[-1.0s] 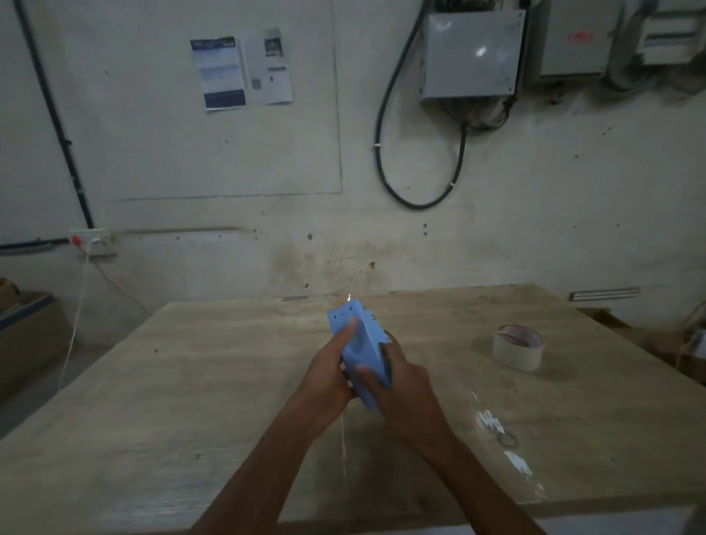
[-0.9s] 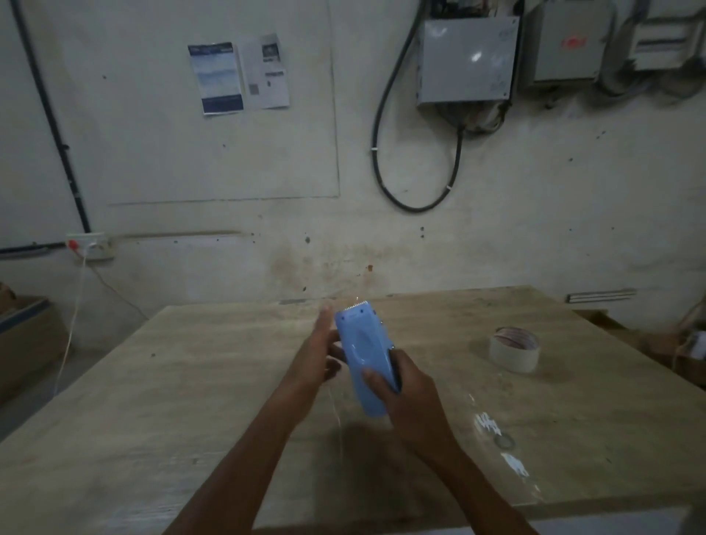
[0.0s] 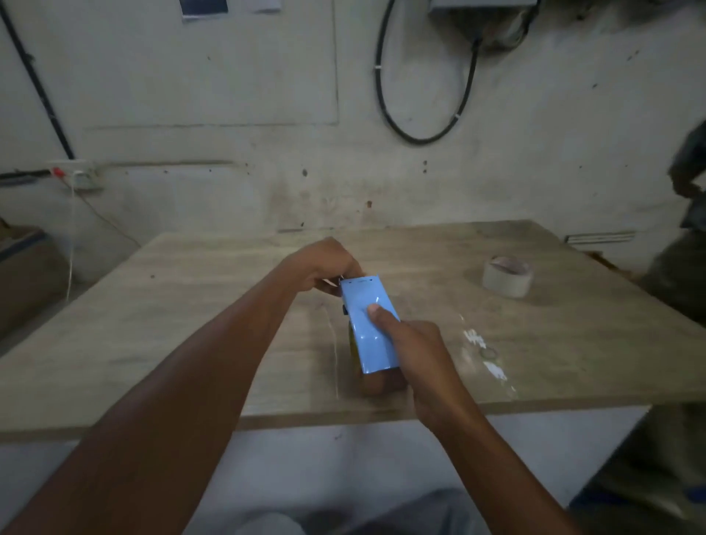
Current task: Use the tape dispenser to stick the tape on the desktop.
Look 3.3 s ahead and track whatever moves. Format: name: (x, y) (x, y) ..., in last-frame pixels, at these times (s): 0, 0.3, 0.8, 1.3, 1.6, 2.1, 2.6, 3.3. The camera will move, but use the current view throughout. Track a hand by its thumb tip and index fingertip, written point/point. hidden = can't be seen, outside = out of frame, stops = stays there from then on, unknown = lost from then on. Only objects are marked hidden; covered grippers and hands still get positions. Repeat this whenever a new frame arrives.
blue tape dispenser with brown tape roll: (371, 329) (375, 355) (374, 412) (375, 453) (376, 464) stops
left hand: (349, 283)/(363, 284) (363, 303)/(368, 302) (363, 332)/(366, 333) (375, 353)/(362, 353) (378, 358)/(360, 351) (373, 358)/(365, 342) (403, 349)/(397, 318) (404, 345)/(402, 318)
right hand: (367, 310)/(364, 332) (370, 324)/(367, 349) (368, 383)/(366, 404) (363, 416)/(364, 443) (365, 428)/(369, 466) (365, 429)/(375, 463) (373, 432)/(389, 425) (371, 403)/(369, 433)

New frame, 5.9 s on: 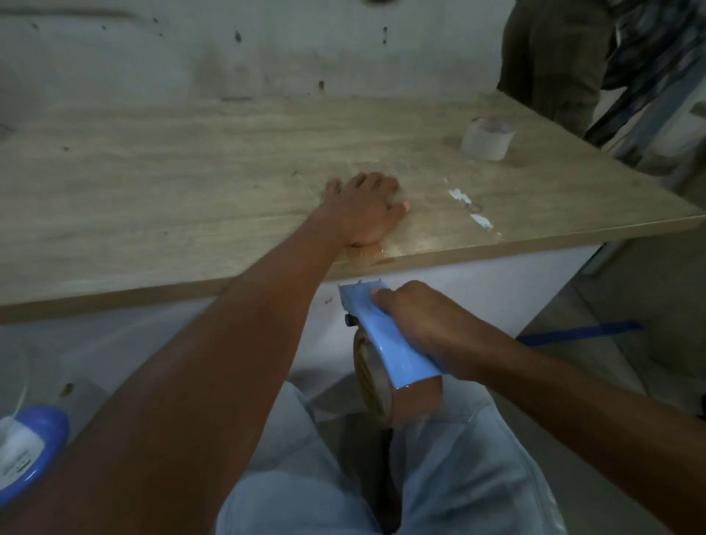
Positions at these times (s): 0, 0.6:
blue tape dispenser with brown tape roll: (390, 346) (413, 180)
left hand: (405, 201)/(394, 182) (351, 186)/(346, 174)
right hand: (364, 294)/(374, 322) (399, 140)/(409, 139)

